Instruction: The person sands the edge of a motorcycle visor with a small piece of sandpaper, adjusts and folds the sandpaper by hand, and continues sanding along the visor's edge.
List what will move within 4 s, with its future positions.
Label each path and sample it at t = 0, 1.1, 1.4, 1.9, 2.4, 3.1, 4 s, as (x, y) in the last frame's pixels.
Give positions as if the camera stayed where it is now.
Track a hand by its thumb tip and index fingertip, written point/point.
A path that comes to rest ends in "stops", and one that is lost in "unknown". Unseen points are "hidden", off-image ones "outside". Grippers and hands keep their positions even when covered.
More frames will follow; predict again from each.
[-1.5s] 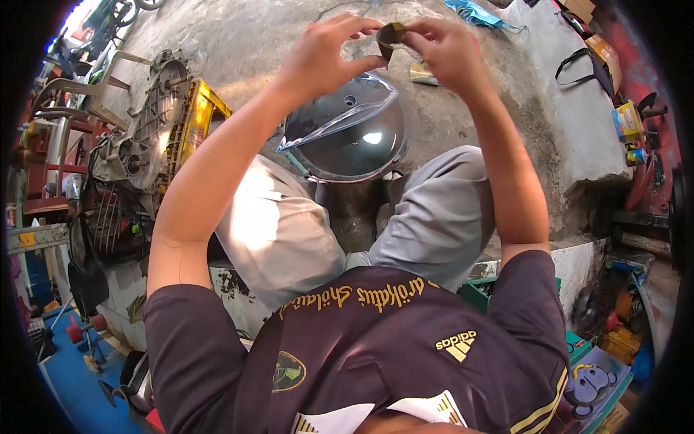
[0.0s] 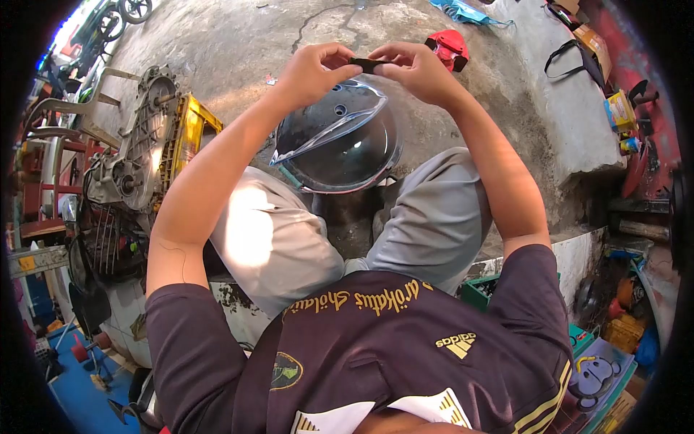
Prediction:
small dark piece of sandpaper: (367, 65) (366, 51) (361, 48) (367, 49) (366, 53) (371, 51) (363, 63)
left hand: (358, 72)/(353, 62) (354, 64)/(354, 48) (347, 59)/(345, 45) (361, 67)/(354, 51) (358, 67)/(351, 55) (363, 65)/(360, 46) (362, 70)/(371, 54)
right hand: (377, 72)/(369, 59) (377, 51)/(376, 34) (372, 66)/(369, 41) (379, 60)/(376, 47) (374, 63)/(374, 53) (379, 57)/(378, 51) (375, 62)/(373, 63)

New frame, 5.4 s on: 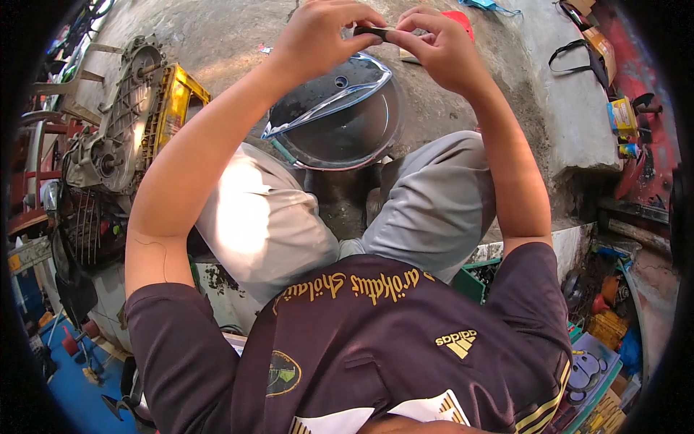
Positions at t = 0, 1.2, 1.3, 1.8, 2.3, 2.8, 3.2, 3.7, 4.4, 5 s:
small dark piece of sandpaper: (371, 33) (385, 25) (380, 24) (382, 27) (378, 27) (387, 37) (396, 46) (380, 38) (389, 53) (393, 51)
left hand: (372, 41)/(378, 26) (376, 29)/(389, 17) (382, 29)/(394, 15) (384, 39)/(393, 16) (376, 36)/(383, 21) (371, 41)/(381, 25) (368, 47)/(384, 32) (357, 45)/(368, 31) (366, 58)/(372, 48) (374, 56)/(381, 43)
right hand: (387, 38)/(393, 39) (393, 28)/(398, 29) (396, 27)/(400, 27) (399, 33)/(401, 31) (389, 27)/(391, 30) (392, 33)/(388, 38) (394, 35)/(390, 48) (386, 50)/(387, 39) (389, 65)/(396, 54) (396, 64)/(400, 59)

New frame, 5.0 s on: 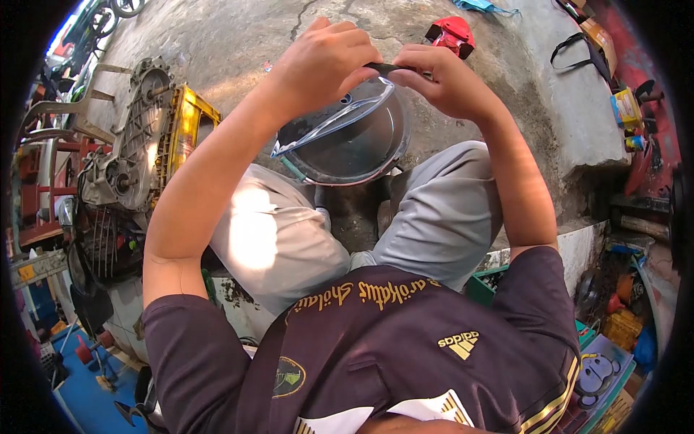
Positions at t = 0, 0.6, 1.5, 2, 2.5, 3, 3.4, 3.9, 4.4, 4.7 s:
small dark piece of sandpaper: (387, 68) (393, 70) (387, 67) (394, 25) (394, 34) (391, 53) (392, 52) (380, 49) (427, 35) (407, 63)
left hand: (369, 75)/(375, 62) (374, 78)/(374, 73) (378, 74)/(380, 57) (384, 44)/(379, 38) (384, 63)/(378, 24) (381, 83)/(399, 25) (380, 78)/(403, 25) (371, 65)/(387, 23) (350, 73)/(347, 15) (352, 103)/(356, 63)
right hand: (392, 81)/(396, 75) (394, 80)/(391, 64) (393, 75)/(391, 63) (395, 32)/(390, 28) (401, 26)/(392, 23) (396, 42)/(383, 42) (398, 41)/(380, 38) (383, 41)/(379, 36) (429, 37)/(424, 29) (407, 71)/(408, 66)

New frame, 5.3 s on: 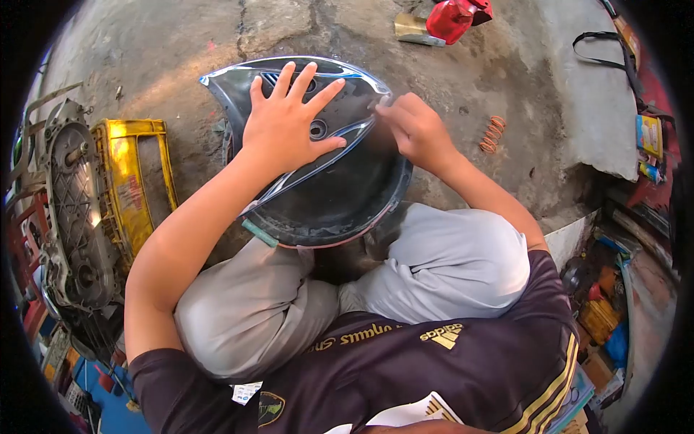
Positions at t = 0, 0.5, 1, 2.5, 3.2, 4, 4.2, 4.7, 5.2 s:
right hand: (386, 121)/(380, 112) (400, 111)/(388, 97) (405, 115)/(393, 100) (388, 110)/(383, 102) (381, 100)/(382, 99) (379, 91)/(381, 90) (378, 94)/(382, 91) (388, 85)/(391, 85) (383, 86)/(386, 85)

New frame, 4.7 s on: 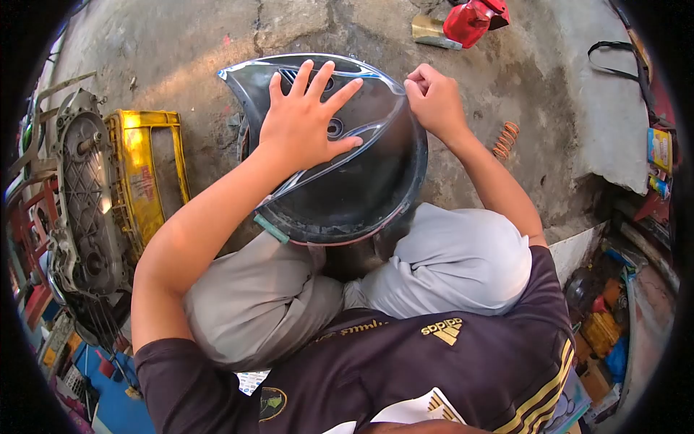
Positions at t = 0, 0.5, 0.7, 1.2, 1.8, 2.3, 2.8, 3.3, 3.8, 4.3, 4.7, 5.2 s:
right hand: (404, 87)/(407, 88) (400, 88)/(403, 87) (397, 92)/(401, 86) (401, 79)/(404, 67) (392, 92)/(397, 85) (394, 93)/(398, 89) (396, 99)/(399, 97) (397, 98)/(397, 87) (403, 102)/(399, 93) (412, 92)/(408, 82) (407, 96)/(403, 86) (403, 100)/(400, 92)

